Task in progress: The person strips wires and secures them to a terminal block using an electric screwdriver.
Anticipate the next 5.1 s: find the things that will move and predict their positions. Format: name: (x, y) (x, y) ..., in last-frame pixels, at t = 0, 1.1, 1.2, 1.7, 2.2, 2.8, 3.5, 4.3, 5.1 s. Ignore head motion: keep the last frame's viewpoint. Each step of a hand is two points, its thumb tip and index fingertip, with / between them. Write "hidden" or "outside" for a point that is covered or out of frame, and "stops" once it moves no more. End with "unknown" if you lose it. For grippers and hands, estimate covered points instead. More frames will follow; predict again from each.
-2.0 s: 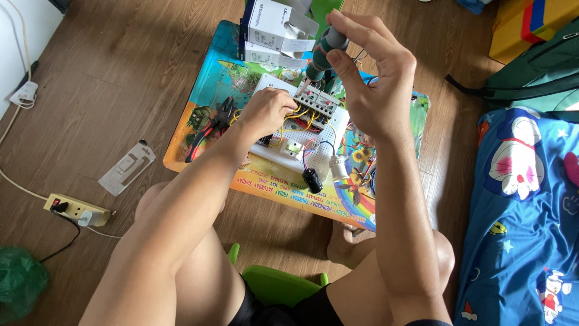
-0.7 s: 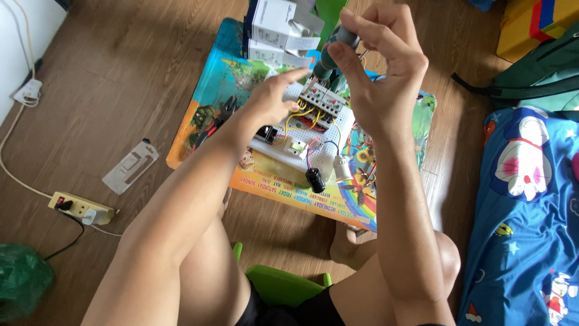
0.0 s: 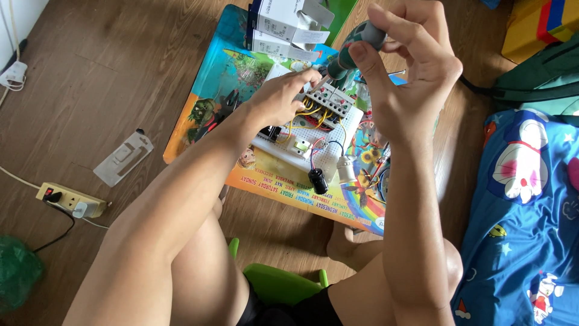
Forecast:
left hand: (295, 104)/(312, 85) (294, 103)/(300, 115) (294, 109)/(299, 116) (289, 105)/(300, 114) (290, 106)/(300, 115) (292, 106)/(298, 116) (288, 104)/(294, 115) (291, 109)/(288, 116) (291, 108)/(296, 114)
right hand: (346, 48)/(367, 13) (345, 52)/(363, 20) (344, 52)/(362, 20) (344, 53)/(361, 21) (361, 62)/(363, 13) (359, 48)/(361, 8) (335, 42)/(363, 14) (328, 54)/(349, 15) (329, 61)/(340, 22)

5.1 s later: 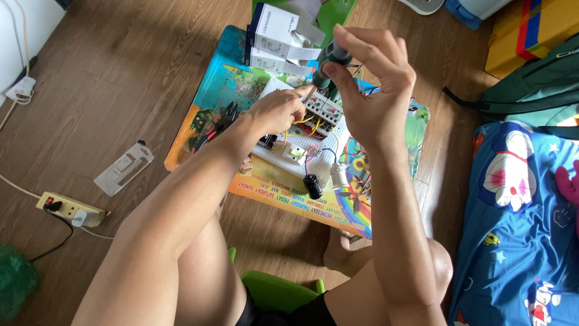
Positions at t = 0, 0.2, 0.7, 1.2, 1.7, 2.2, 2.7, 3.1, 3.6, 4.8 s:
right hand: (323, 69)/(332, 34) (313, 57)/(336, 31) (336, 68)/(333, 28) (317, 54)/(342, 24) (329, 57)/(339, 31) (330, 72)/(331, 40) (314, 55)/(340, 34) (329, 72)/(329, 37) (311, 58)/(344, 35) (327, 76)/(330, 43)

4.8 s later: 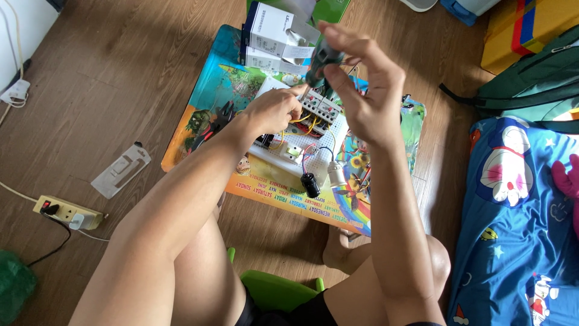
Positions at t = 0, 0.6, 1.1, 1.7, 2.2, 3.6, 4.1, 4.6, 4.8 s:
green and grey screwdriver: (319, 68) (317, 68) (325, 62) (322, 64) (327, 64) (334, 59) (322, 62) stops
right hand: (325, 73)/(327, 40) (317, 62)/(323, 37) (323, 58)/(341, 24) (321, 59)/(338, 27) (321, 50)/(344, 36) (320, 43)/(356, 12) (325, 63)/(338, 14) (325, 49)/(343, 11) (332, 60)/(342, 15)

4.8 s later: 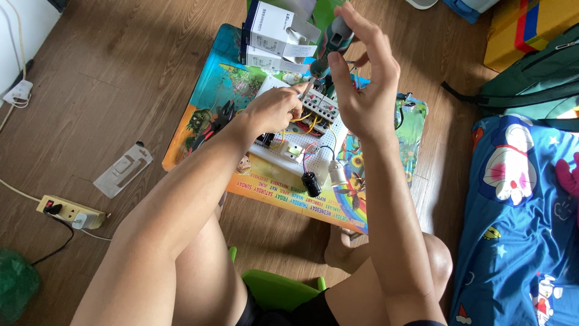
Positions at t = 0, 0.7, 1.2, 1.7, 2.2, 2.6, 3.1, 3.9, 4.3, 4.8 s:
right hand: (332, 59)/(342, 14) (324, 50)/(342, 13) (317, 48)/(336, 27) (328, 54)/(339, 28) (311, 44)/(347, 17) (323, 62)/(331, 22) (303, 53)/(337, 34) (307, 53)/(339, 23) (322, 60)/(326, 21) (313, 48)/(340, 19)

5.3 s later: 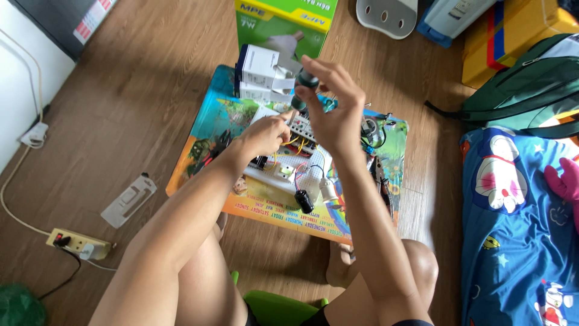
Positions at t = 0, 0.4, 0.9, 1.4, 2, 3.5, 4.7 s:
right hand: (298, 90)/(301, 60) (288, 90)/(292, 70) (293, 91)/(297, 72) (294, 95)/(297, 72) (304, 78)/(317, 58) (301, 92)/(301, 62) (297, 83)/(302, 62)

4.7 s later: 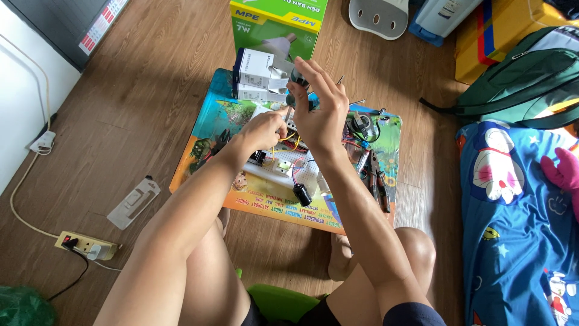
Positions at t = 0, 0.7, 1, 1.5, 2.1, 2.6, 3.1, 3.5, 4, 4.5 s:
green and grey screwdriver: (295, 92) (296, 91) (297, 91) (296, 88) (289, 86) (281, 88) (280, 82) (284, 76) (430, 135) (378, 178)
left hand: (278, 137)/(283, 143) (277, 139)/(282, 142) (281, 137)/(282, 123) (284, 137)/(290, 121) (290, 133)/(292, 117) (291, 130)/(291, 106) (292, 130)/(290, 113) (293, 131)/(293, 111) (295, 135)/(293, 113) (277, 119)/(267, 106)
right hand: (291, 81)/(295, 61) (290, 91)/(290, 64) (293, 91)/(292, 64) (290, 91)/(292, 67) (283, 83)/(291, 62) (275, 88)/(276, 61) (282, 84)/(279, 59) (286, 79)/(280, 41) (475, 97)/(466, 87) (346, 176)/(343, 155)

